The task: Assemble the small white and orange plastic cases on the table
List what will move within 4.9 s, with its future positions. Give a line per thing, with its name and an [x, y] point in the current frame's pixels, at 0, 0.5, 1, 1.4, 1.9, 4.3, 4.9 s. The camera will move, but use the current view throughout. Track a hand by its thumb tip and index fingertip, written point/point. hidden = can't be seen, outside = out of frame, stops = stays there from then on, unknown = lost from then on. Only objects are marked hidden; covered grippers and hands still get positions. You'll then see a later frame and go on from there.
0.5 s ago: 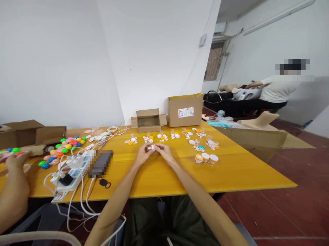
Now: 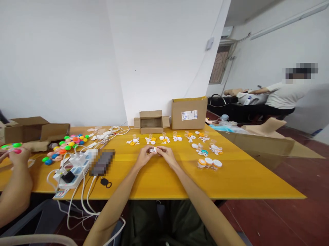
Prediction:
assembled clear case with white and orange lid: [153, 150] [154, 151] [154, 151] [156, 152] hidden hidden [229, 168]
left hand: [157, 152]/[156, 150] [157, 152]/[156, 150] [156, 154]/[156, 151] [158, 157]/[155, 148] [159, 155]/[157, 150] [163, 160]/[163, 157] [156, 154]/[157, 154]
right hand: [155, 150]/[154, 150] [155, 151]/[154, 149] [155, 148]/[154, 153] [156, 150]/[156, 152] [190, 155]/[188, 154] unknown

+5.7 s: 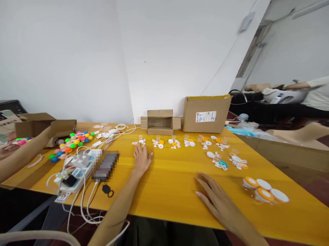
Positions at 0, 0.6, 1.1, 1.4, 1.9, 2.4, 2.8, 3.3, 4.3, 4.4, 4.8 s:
small clear plastic cup: [141, 137] [142, 139] [143, 141] [143, 142] hidden hidden hidden hidden [150, 153] stops
round white plastic lid: [141, 141] hidden hidden hidden hidden hidden hidden hidden [146, 154] stops
left hand: [149, 153]/[147, 148] [145, 143]/[145, 141] [145, 145]/[146, 144] [146, 149]/[146, 147] [147, 146]/[147, 145] [148, 145]/[148, 146] [152, 156]/[152, 155] [153, 164]/[156, 158] [144, 155]/[148, 155] [143, 155]/[147, 154] [144, 157]/[146, 152]
right hand: [198, 194]/[191, 179] [199, 197]/[193, 179] [199, 194]/[193, 177] [199, 193]/[191, 177] [197, 190]/[190, 176] [197, 190]/[189, 176] [184, 181]/[178, 171] [158, 163]/[153, 159] [156, 160]/[151, 159] [156, 159]/[151, 159] [154, 160]/[148, 159]

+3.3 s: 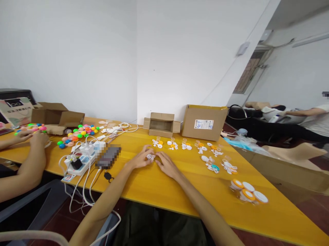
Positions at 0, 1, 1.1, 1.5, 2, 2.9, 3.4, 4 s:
left hand: [151, 161]/[154, 156] [143, 153]/[147, 153] [143, 152]/[147, 152] [143, 154]/[146, 150] [141, 155]/[143, 152] [140, 155]/[142, 152] [143, 155]/[146, 154] [143, 157]/[147, 151]
right hand: [157, 161]/[152, 157] [154, 158]/[150, 157] [155, 158]/[150, 157] [153, 158]/[147, 156] [153, 158]/[150, 159] [153, 158]/[151, 160] [153, 159]/[151, 161] [158, 158]/[157, 161]

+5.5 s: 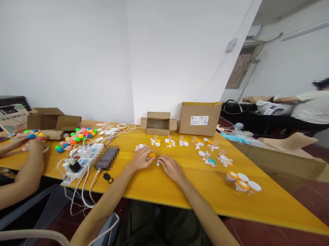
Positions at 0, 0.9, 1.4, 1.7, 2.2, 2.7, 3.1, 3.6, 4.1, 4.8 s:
orange plastic cap ring: [152, 155] [157, 162] [157, 161] [156, 162] [157, 162] [159, 161] [159, 161] [158, 161] [159, 160] hidden
left hand: [153, 158]/[155, 155] [159, 166]/[159, 165] [158, 165]/[158, 160] [157, 166]/[160, 159] [155, 161]/[158, 157] [137, 150]/[140, 150] [140, 151]/[144, 150] [149, 156]/[153, 154] [135, 150]/[142, 144] [134, 153]/[141, 144]
right hand: [159, 160]/[157, 163] [162, 155]/[162, 160] [158, 161]/[157, 164] [159, 162]/[156, 164] [160, 161]/[157, 164] [161, 160]/[158, 162] [161, 159]/[158, 162] [160, 159]/[158, 163] [160, 159]/[157, 160] [149, 154]/[146, 152]

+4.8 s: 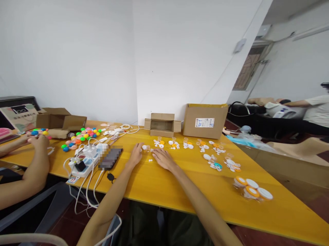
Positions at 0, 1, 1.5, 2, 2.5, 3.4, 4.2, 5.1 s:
left hand: [137, 154]/[145, 145] [140, 153]/[146, 146] [142, 152]/[146, 147] [143, 150]/[145, 145] [151, 155]/[155, 154] [151, 156]/[156, 154] [156, 161]/[157, 160] [153, 161]/[156, 160]
right hand: [152, 155]/[149, 154] [149, 151]/[146, 148] [149, 161]/[147, 164] [152, 164]/[148, 164] [154, 166]/[151, 164] [157, 166]/[151, 164] [162, 161]/[161, 161] [158, 161]/[155, 161]

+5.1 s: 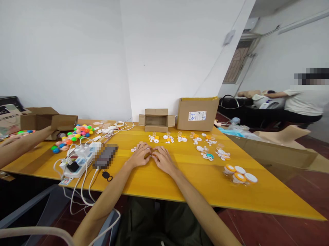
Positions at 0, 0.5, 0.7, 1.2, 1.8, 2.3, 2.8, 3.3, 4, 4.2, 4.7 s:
left hand: [148, 157]/[152, 156] [149, 156]/[151, 157] [149, 156]/[151, 157] [149, 157]/[153, 155] [158, 158]/[159, 156] stops
right hand: [153, 156]/[150, 156] [152, 157]/[150, 158] [152, 157]/[150, 159] [155, 155]/[152, 158] [159, 154]/[157, 156] [158, 155]/[156, 158] [159, 155]/[156, 158] [159, 156]/[156, 158] [160, 155]/[157, 157] stops

